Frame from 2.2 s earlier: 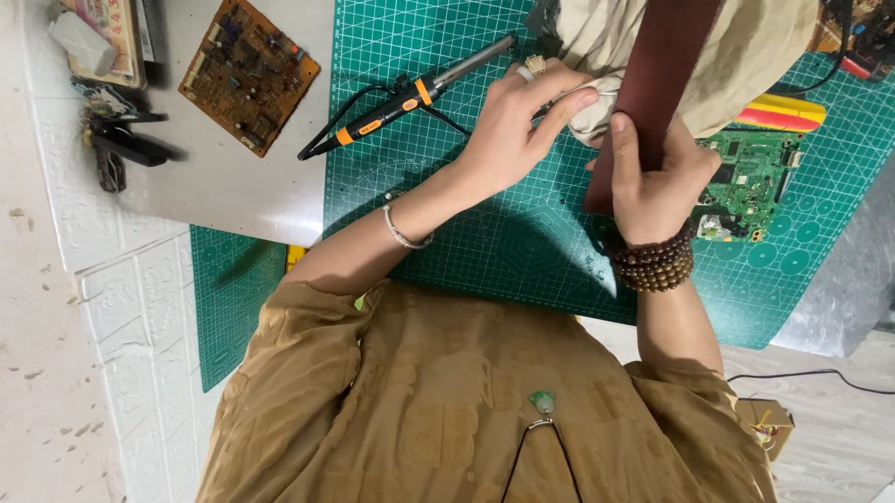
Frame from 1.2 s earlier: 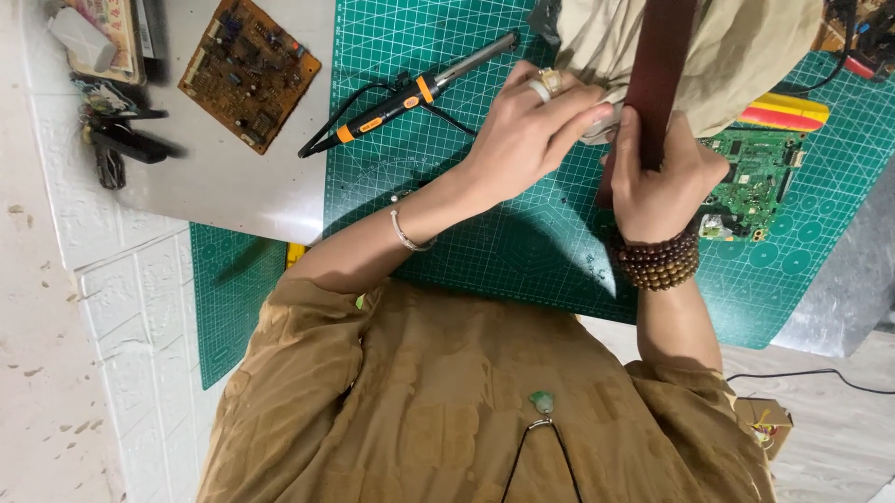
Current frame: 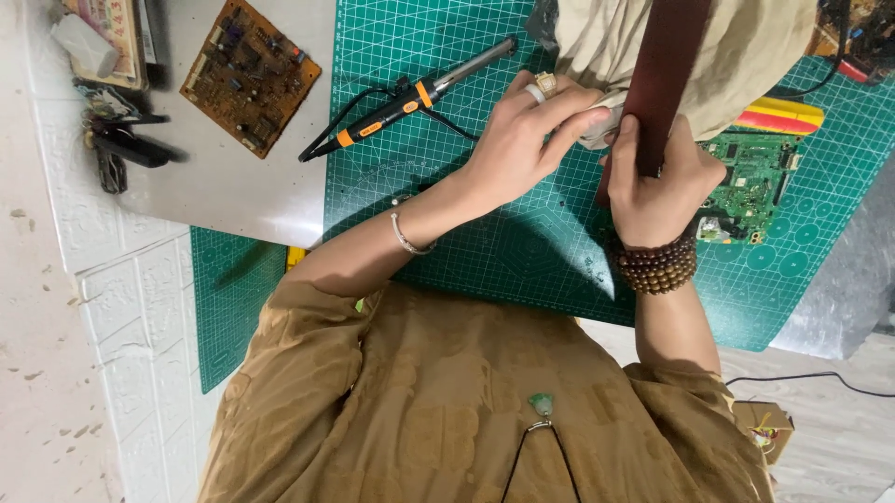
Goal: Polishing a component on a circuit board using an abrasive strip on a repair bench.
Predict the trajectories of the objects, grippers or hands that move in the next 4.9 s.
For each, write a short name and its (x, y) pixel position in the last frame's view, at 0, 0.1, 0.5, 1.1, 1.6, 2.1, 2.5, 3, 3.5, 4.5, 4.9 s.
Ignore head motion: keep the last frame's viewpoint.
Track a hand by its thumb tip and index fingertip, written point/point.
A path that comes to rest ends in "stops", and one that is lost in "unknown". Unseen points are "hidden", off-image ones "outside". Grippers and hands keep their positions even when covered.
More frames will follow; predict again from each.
right hand: (632, 118)/(635, 137) (631, 118)/(638, 146) (629, 116)/(638, 151) (636, 114)/(635, 132) (627, 117)/(621, 135) (633, 115)/(628, 138) (625, 117)/(625, 140) (630, 113)/(632, 136) (628, 115)/(627, 134) (623, 116)/(624, 136) (612, 118)/(611, 130)

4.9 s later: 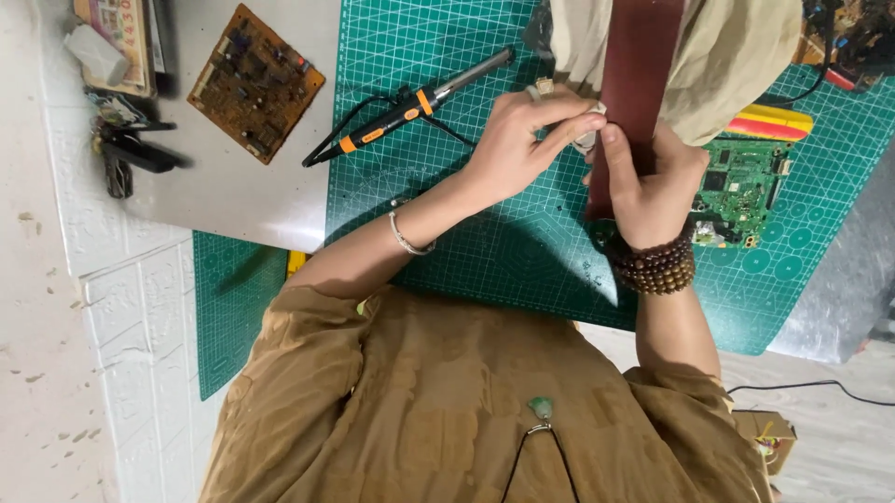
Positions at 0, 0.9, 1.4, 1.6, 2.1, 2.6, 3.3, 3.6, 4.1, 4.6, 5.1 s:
maroon abrasive strip: (633, 92) (651, 92) (663, 90) (688, 91) (683, 91) (661, 97) (642, 101) (652, 95) stops
thin metal tweezers: hidden hidden (566, 110) (591, 108) (590, 107) (568, 113) (582, 108) stops
left hand: (600, 123)/(607, 113) (598, 120)/(607, 117) (592, 115)/(593, 124) (590, 112)/(590, 119) (586, 108)/(587, 116) (590, 117)/(598, 113) (591, 120)/(603, 109) (592, 120)/(605, 108) (589, 110)/(592, 124) stops
right hand: (606, 125)/(606, 136) (625, 122)/(645, 151) (637, 115)/(657, 142) (670, 111)/(687, 121) (654, 112)/(675, 128) (636, 118)/(647, 141) (621, 122)/(641, 151) (627, 119)/(644, 150) (632, 118)/(647, 146) (620, 118)/(644, 157) (616, 118)/(638, 153)

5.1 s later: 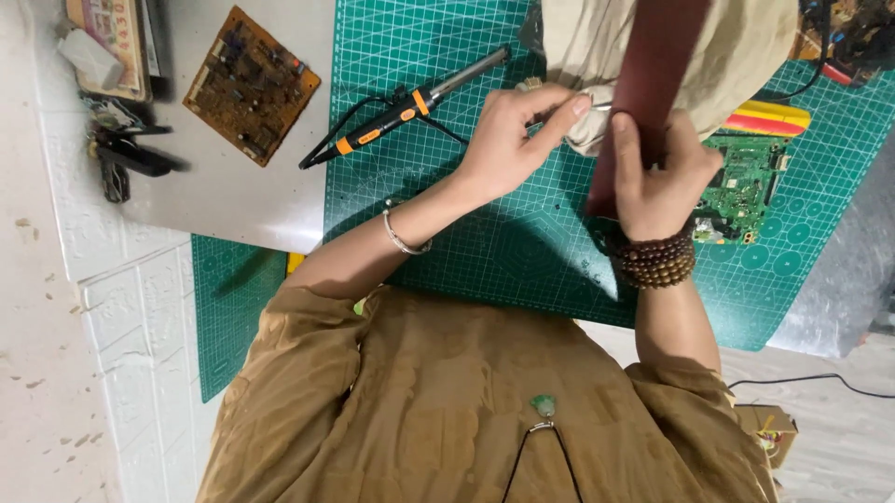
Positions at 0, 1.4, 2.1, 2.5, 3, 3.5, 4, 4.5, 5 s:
maroon abrasive strip: (647, 89) (647, 96) (628, 98) (645, 98) (652, 98) (652, 100) (673, 98) (649, 103) (662, 103)
left hand: (586, 110)/(591, 123) (587, 113)/(598, 115) (589, 114)/(595, 121) (588, 114)/(596, 120) (586, 114)/(596, 119) (586, 114)/(596, 117) (582, 109)/(593, 107) (582, 115)/(596, 96) (582, 116)/(592, 95)
right hand: (614, 115)/(636, 151) (613, 116)/(634, 157) (608, 117)/(628, 149) (614, 116)/(635, 151) (618, 115)/(637, 145) (622, 114)/(636, 136) (651, 110)/(659, 126) (635, 113)/(639, 131) (640, 112)/(642, 128)

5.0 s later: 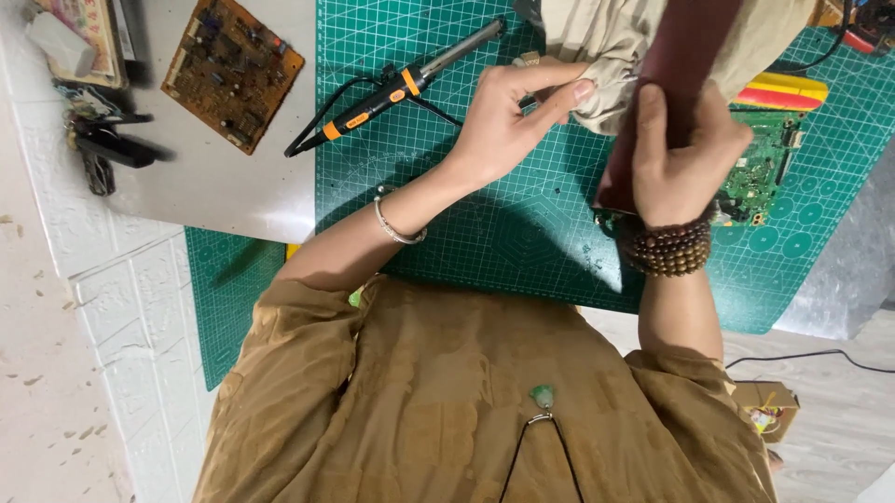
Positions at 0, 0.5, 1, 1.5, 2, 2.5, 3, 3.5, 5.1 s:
maroon abrasive strip: (671, 78) (673, 68) (643, 71) (652, 62) (649, 66) (667, 57) (654, 64) (636, 63) (592, 49)
thin metal tweezers: (576, 87) (577, 84) (558, 94) (559, 86) (562, 80) (566, 82) (570, 101) (562, 107) hidden
left hand: (585, 95)/(596, 71) (587, 96)/(598, 72) (591, 98)/(603, 78) (592, 95)/(606, 75) (587, 90)/(602, 82) (585, 90)/(601, 70) (602, 113)/(605, 77) (599, 120)/(609, 108) (600, 82)/outside
right hand: (647, 88)/(649, 106) (638, 89)/(642, 105) (614, 93)/(629, 126) (642, 89)/(637, 125) (629, 103)/(636, 131) (647, 91)/(649, 120) (632, 110)/(626, 118) (623, 119)/(609, 114) (641, 78)/(677, 35)

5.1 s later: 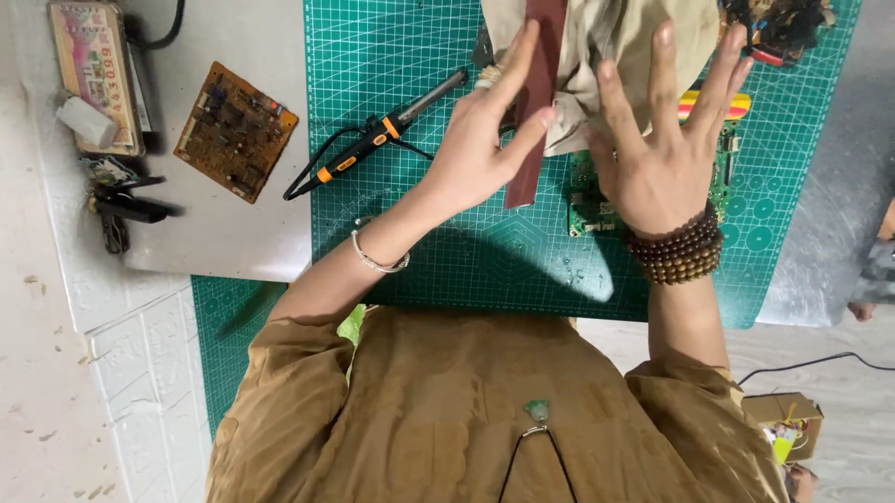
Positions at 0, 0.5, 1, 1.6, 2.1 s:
maroon abrasive strip: (537, 84) (560, 88) (574, 39) (567, 47) (525, 197)
beige cloth: (604, 56) (604, 56) (622, 37) (619, 62) (607, 60)
left hand: (548, 109)/(530, 28) (612, 95)/(601, 5) (609, 87)/(609, 19) (593, 97)/(599, 37) (635, 86)/(659, 34)
right hand: (585, 103)/(602, 65) (797, 112)/(699, 32) (628, 52)/(640, 71) (651, 70)/(654, 53) (655, 64)/(654, 65)

